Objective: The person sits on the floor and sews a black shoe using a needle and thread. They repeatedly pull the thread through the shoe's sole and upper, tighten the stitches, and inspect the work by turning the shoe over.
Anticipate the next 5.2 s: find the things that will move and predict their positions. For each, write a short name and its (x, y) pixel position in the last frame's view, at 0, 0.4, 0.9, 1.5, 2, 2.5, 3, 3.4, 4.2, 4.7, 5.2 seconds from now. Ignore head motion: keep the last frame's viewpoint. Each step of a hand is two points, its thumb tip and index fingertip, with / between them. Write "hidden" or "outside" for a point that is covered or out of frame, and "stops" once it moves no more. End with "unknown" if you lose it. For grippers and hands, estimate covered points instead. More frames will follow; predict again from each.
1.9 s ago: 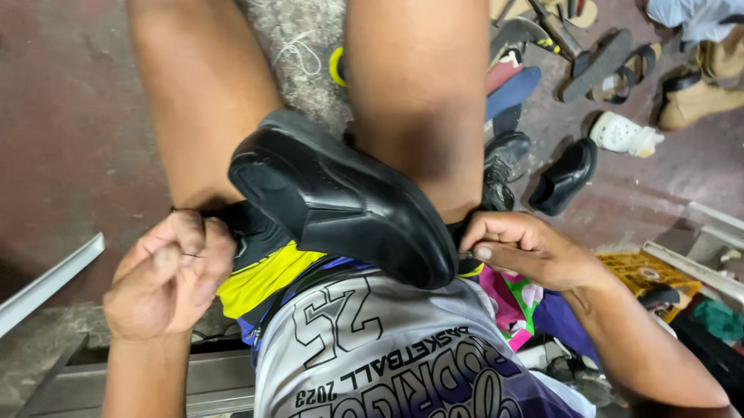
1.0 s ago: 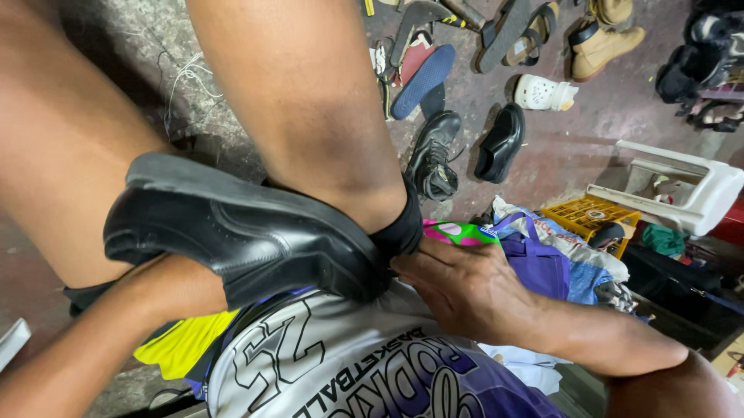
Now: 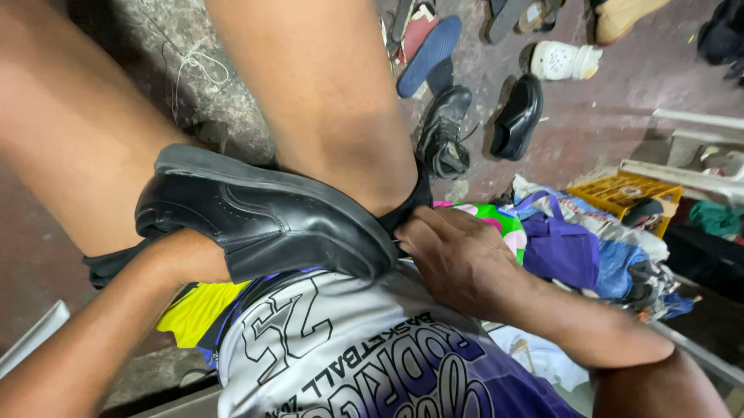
stitching awl needle: (399, 243) (395, 236) (399, 242) (394, 247) (403, 241) (401, 244) (406, 239) (404, 245) (408, 240) (426, 237) (402, 244)
left hand: (275, 250)/(285, 227) (263, 262)/(275, 238) (276, 260)/(285, 240) (286, 254)/(294, 238) (283, 258)/(289, 236) (283, 264)/(289, 243) (286, 261)/(297, 241) (289, 263)/(297, 240) (290, 266)/(298, 251) (291, 264)/(299, 246) (285, 270)/(297, 246)
right hand: (419, 258)/(407, 246) (415, 247)/(399, 226) (418, 247)/(406, 231) (405, 253)/(401, 238) (418, 255)/(409, 232) (416, 254)/(412, 238) (413, 238)/(408, 236) (415, 249)/(412, 245) (409, 255)/(411, 236) (406, 260)/(435, 235) (425, 260)/(409, 236)

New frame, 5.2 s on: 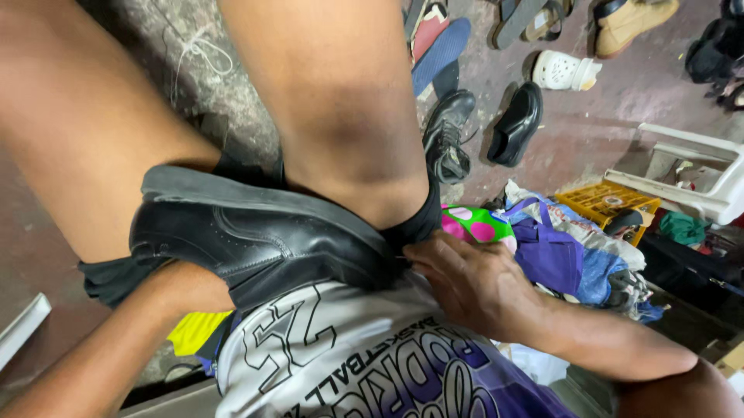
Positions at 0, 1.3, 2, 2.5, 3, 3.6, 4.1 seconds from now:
black leather slip-on shoe: (265, 236) (268, 223) (261, 225) (268, 224) (286, 224) (283, 225) (278, 221)
stitching awl needle: (407, 258) (407, 254) (459, 219) (462, 219) (447, 254) (446, 240) hidden
black sewing thread: hidden (163, 244) hidden hidden (438, 265) (427, 266) (403, 236)
left hand: (278, 278)/(291, 252) (272, 265)/(282, 240) (249, 256)/(261, 231) (170, 261)/(166, 239) (428, 261)/(417, 251) (431, 267)/(432, 247) (400, 244)/(402, 212)
right hand: (430, 275)/(415, 250) (411, 266)/(407, 243) (424, 241)/(462, 214) (438, 241)/(470, 226) (430, 285)/(452, 249) (429, 267)/(449, 248) (443, 244)/(410, 249)

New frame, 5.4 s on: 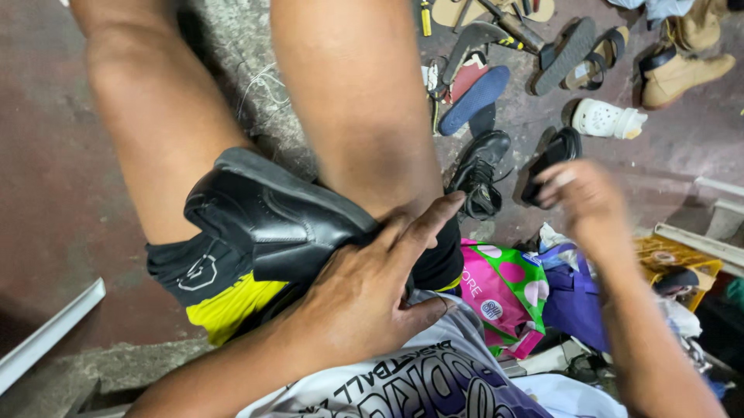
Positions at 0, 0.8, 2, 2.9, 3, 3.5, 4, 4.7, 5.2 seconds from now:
black leather slip-on shoe: (296, 224) (303, 229) (312, 227) (306, 240) (305, 241) (313, 243) (308, 240) (315, 228) (323, 258)
stitching awl needle: hidden (470, 276) (434, 263) (442, 278) (439, 278) hidden hidden (453, 251) (496, 282)
black sewing thread: (448, 304) (197, 237) (173, 228) (165, 230) (164, 233) (174, 232) (166, 231) stops
left hand: (449, 315)/(452, 190) (233, 253)/(236, 252) (267, 264)/(261, 257) (276, 264)/(279, 241) (274, 274)/(280, 245) (294, 266)/(303, 244) (263, 252)/(279, 239) (390, 285)/(388, 231) (368, 337)/(349, 310)
right hand: (566, 180)/(549, 188) (458, 294)/(447, 243) (405, 297)/(410, 240) (428, 311)/(417, 259) (433, 292)/(432, 277) (426, 233)/(432, 253) (409, 213)/(412, 234) (460, 242)/(436, 268) (467, 272)/(451, 260)

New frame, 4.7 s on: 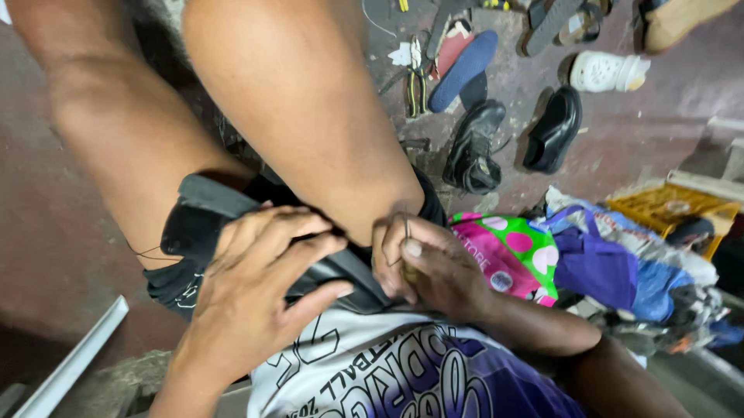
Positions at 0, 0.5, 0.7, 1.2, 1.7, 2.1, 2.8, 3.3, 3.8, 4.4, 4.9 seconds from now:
black leather slip-on shoe: (270, 242) (288, 266) (290, 269) (286, 267) (248, 254) (260, 250) (273, 243) (268, 239) (260, 236) (272, 241) (272, 237)
stitching awl needle: (409, 250) (465, 272) (395, 314) (382, 312) (361, 295) hidden hidden hidden hidden hidden hidden
black sewing thread: (144, 252) (144, 252) (144, 252) (144, 252) (144, 252) (144, 252) (153, 252) (164, 250) stops
left hand: (348, 291)/(338, 239) (341, 338)/(316, 316) (342, 339)/(317, 315) (349, 327)/(326, 300) (343, 316)/(317, 283) (240, 294)/(182, 288) (258, 339)/(297, 260) (266, 328)/(307, 263) (268, 322)/(301, 257) (244, 322)/(302, 262) (266, 282)/(299, 250)
right hand: (413, 242)/(397, 267) (435, 265)/(418, 254) (408, 311)/(382, 304) (418, 317)/(379, 308) (411, 313)/(366, 297) (409, 289)/(375, 282) (425, 292)/(384, 278) (403, 322)/(369, 284) (383, 310)/(367, 295) (408, 284)/(388, 282) (403, 282)/(391, 275)

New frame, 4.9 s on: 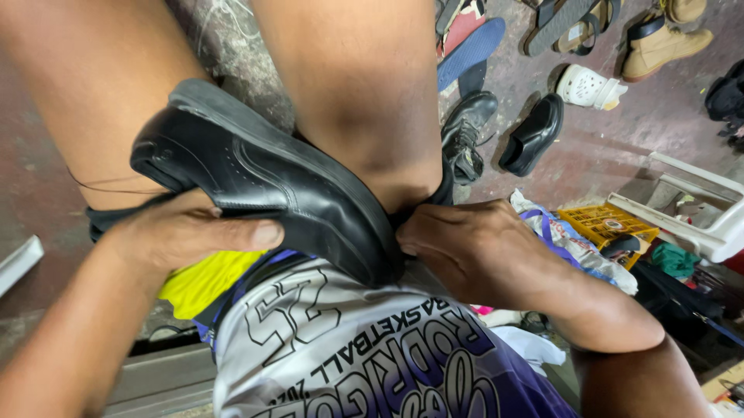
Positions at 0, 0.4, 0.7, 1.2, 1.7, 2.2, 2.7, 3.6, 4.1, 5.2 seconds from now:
black leather slip-on shoe: (273, 186) (294, 184) (305, 181) (307, 182) (290, 186) (289, 189) (290, 194) (279, 193) (275, 192) (282, 193)
stitching awl needle: hidden (437, 229) (466, 210) (465, 215) (463, 226) (430, 238) hidden hidden hidden hidden
black sewing thread: (110, 186) (118, 178) (128, 175) (143, 187) (140, 178) (113, 195) (123, 200) (114, 208) (117, 209) (122, 191)
left hand: (270, 235)/(304, 206) (35, 207)/(14, 202) (161, 227)/(151, 200) (211, 250)/(176, 205) (118, 202)/(151, 207) (278, 229)/(307, 196) (301, 233)/(312, 214) (297, 233)/(304, 209) (298, 229)/(309, 208) (274, 233)/(287, 207)
right hand: (425, 254)/(414, 245) (438, 223)/(427, 220) (442, 222)/(435, 219) (442, 228)/(432, 222) (446, 232)/(431, 225) (457, 245)/(429, 229) (454, 262)/(428, 234) (440, 281)/(412, 240) (418, 278)/(410, 242) (416, 248)/(464, 227)

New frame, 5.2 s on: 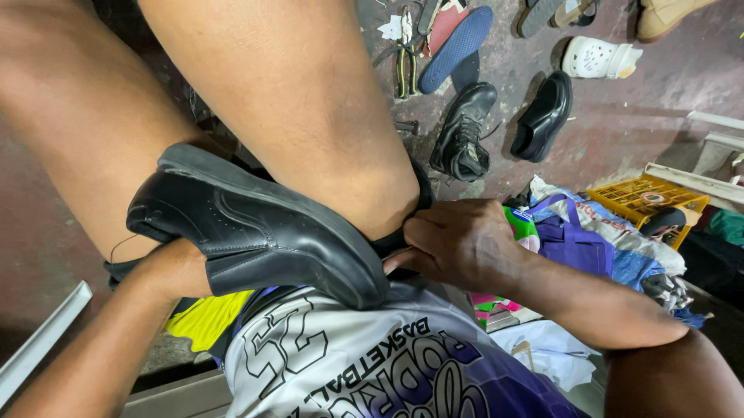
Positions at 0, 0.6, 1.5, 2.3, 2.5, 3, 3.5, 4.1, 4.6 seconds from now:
black leather slip-on shoe: (258, 229) (254, 236) (256, 225) (223, 227) (222, 233) (232, 233) (252, 237) (250, 234) (257, 231)
stitching awl needle: hidden (458, 236) (443, 260) (498, 115) (645, 46) (542, 143) (405, 272) (396, 264) (394, 261)
black sewing thread: (121, 244) (216, 255) (398, 277) (405, 297) (410, 299) (399, 301) (115, 263) (85, 268) (76, 254)
left hand: (260, 267)/(271, 239) (162, 260)/(160, 248) (377, 260)/(388, 210) (391, 319)/(371, 178) (393, 321)/(387, 178) (408, 309)/(400, 184) (191, 272)/(195, 274) (52, 280)/(38, 312) (6, 267)/outside
right hand: (390, 271)/(439, 244) (425, 265)/(470, 234) (417, 288)/(414, 276) (490, 121)/(494, 118) (622, 49)/(648, 58) (416, 288)/(396, 261) (383, 330)/(376, 243) (359, 307)/(359, 241) (357, 301)/(356, 232)

